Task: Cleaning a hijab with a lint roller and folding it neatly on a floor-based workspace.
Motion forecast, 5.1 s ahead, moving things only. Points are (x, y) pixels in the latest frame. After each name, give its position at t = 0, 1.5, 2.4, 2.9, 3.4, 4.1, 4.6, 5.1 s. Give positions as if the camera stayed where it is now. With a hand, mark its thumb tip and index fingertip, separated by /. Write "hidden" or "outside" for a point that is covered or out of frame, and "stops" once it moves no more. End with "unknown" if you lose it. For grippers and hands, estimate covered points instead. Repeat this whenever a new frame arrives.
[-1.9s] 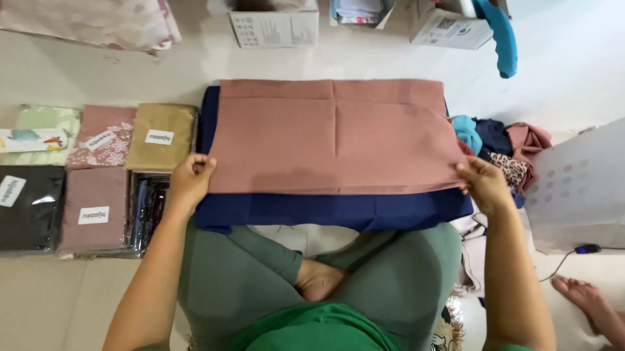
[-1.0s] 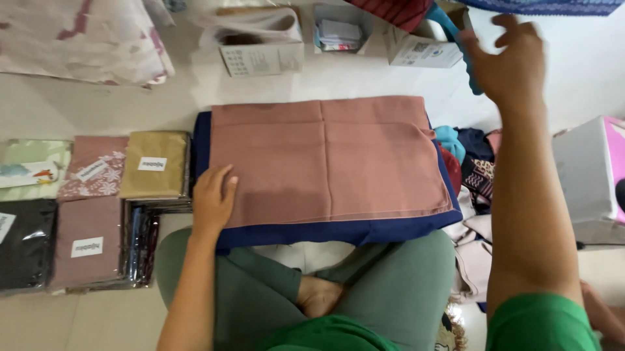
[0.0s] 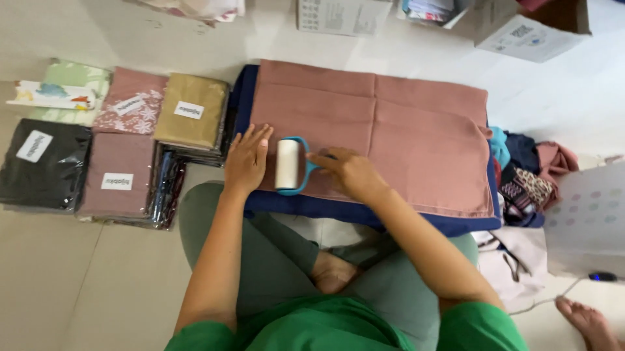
dusty pink hijab: (371, 137) (371, 137) (368, 146) (367, 142) (362, 138) (361, 129) (358, 142) (360, 140)
blue lint roller: (305, 165) (562, 23) (560, 41) stops
left hand: (265, 143)/(273, 129) (272, 152)/(266, 128) (246, 180)/(242, 178) (238, 126)/(234, 123) (268, 102)/(263, 99) (252, 94)/(248, 91) (239, 119)/(235, 115) (267, 115)/(262, 113)
right hand: (319, 171)/(309, 159) (554, 43)/(559, 38) (476, 216)/(477, 213) (504, 163)/(505, 161) (470, 125)/(476, 117) (479, 122)/(475, 119) (476, 134)/(480, 122) (453, 120)/(449, 112)

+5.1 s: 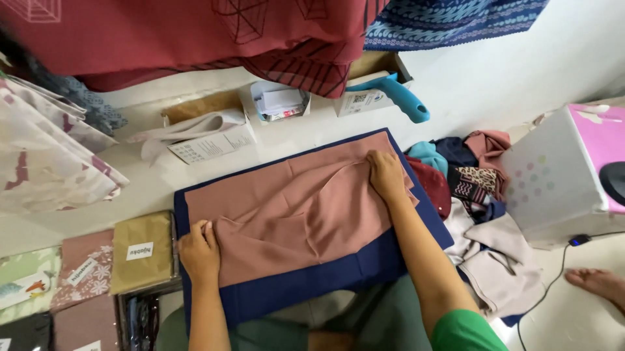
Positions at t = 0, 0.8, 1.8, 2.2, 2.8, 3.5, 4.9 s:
dusty pink hijab: (303, 210) (304, 211) (302, 212) (304, 215) (304, 213) (304, 217) outside
left hand: (209, 225)/(204, 225) (187, 209)/(184, 211) (196, 212)/(192, 212) (192, 212)/(191, 211) (191, 205)/(188, 205) (193, 211)/(187, 211) outside
right hand: (372, 162)/(366, 157) (398, 152)/(400, 155) (387, 156)/(390, 151) (379, 157)/(381, 150) (383, 151)/(384, 149) (379, 155)/(380, 147) outside

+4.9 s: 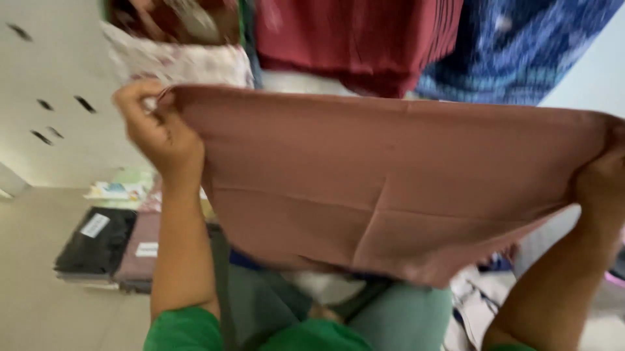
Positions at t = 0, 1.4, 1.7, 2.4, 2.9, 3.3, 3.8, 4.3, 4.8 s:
dusty pink hijab: (386, 185) (343, 244) stops
blue lint roller: (434, 151) (434, 151) (434, 151) (434, 151) (434, 151) (430, 143) (313, 250) (273, 197) (324, 237)
left hand: (163, 100)/(159, 88) (265, 187)/(258, 183) (315, 208)/(311, 192) (293, 237)/(284, 219) (280, 241)/(270, 225) (278, 242)/(268, 223) (263, 234)/(255, 220) (266, 236)/(254, 221) (269, 241)/(256, 224)
right hand: (620, 138)/(609, 127) (422, 201)/(433, 194) (336, 226)/(340, 206) (364, 253)/(370, 231) (462, 187)/(458, 186) (438, 154)/(442, 143) (324, 270)/(320, 254) (279, 217)/(278, 202) (331, 262)/(332, 239)

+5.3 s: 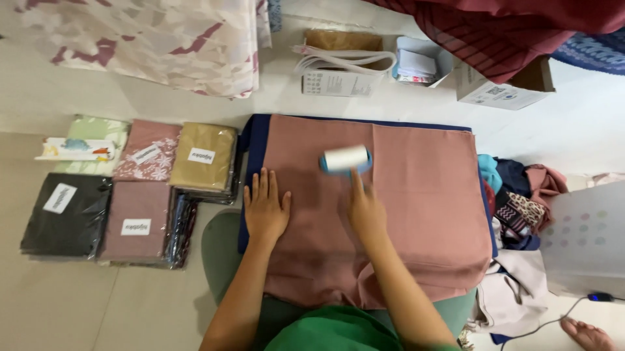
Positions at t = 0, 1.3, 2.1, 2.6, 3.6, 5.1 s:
blue lint roller: (349, 167) (427, 243) (432, 220) (444, 156) (472, 156) (377, 206)
right hand: (348, 198)/(355, 172) (429, 275)/(432, 249) (429, 253)/(435, 228) (440, 180)/(447, 163) (468, 180)/(475, 164) (400, 216)/(391, 204)

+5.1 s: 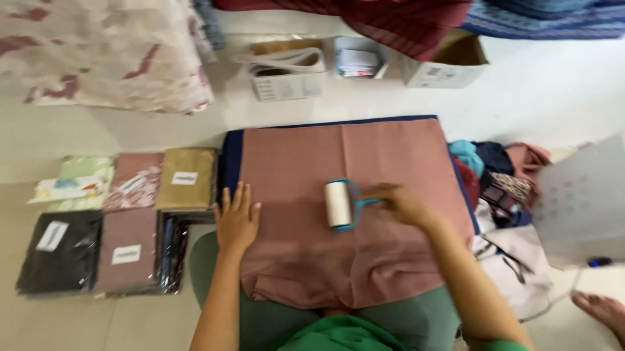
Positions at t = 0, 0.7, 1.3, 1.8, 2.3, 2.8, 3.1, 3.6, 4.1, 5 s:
dusty pink hijab: (350, 210) (350, 210) (350, 210) (350, 210) (356, 211) (352, 213) (353, 208) (359, 204) (347, 174) (343, 173)
blue lint roller: (352, 204) (471, 161) (451, 59) (471, 69) stops
left hand: (258, 206)/(248, 187) (261, 207)/(248, 188) (259, 206)/(245, 187) (228, 238)/(228, 237) (244, 263)/(240, 266) (246, 264)/(242, 263) (245, 260)/(239, 260) (222, 218)/(220, 222) (231, 143)/(227, 145) (243, 205)/(228, 208)
right hand: (375, 211)/(364, 200) (502, 185)/(494, 163) (462, 71)/(464, 59) (501, 183)/(495, 191) (479, 234)/(480, 238) (473, 240)/(470, 237) (465, 237)/(464, 236) (505, 193)/(504, 195) (452, 131)/(454, 132) (441, 193)/(454, 194)

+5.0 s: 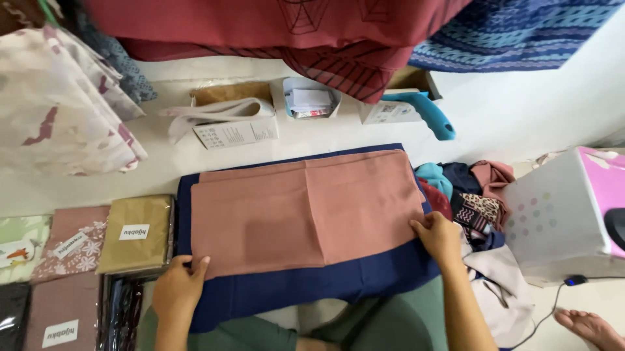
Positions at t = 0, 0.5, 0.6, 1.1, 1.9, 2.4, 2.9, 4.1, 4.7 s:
blue lint roller: (425, 108) (425, 108) (425, 108) (425, 108) (351, 198) (224, 196) (317, 264) (338, 181) (396, 259)
left hand: (205, 261)/(189, 264) (199, 257)/(194, 260) (198, 259)/(188, 258) (210, 255)/(195, 244) (233, 245)/(216, 225) (214, 246)/(199, 225) (227, 245)/(211, 225) (227, 250)/(209, 229) (229, 251)/(211, 230)
right hand: (414, 225)/(427, 224) (429, 225)/(436, 220) (431, 228)/(440, 219) (449, 185)/(460, 174) (383, 236)/(376, 202) (241, 214)/(236, 196) (330, 294)/(325, 272) (345, 208)/(350, 188) (406, 293)/(412, 267)

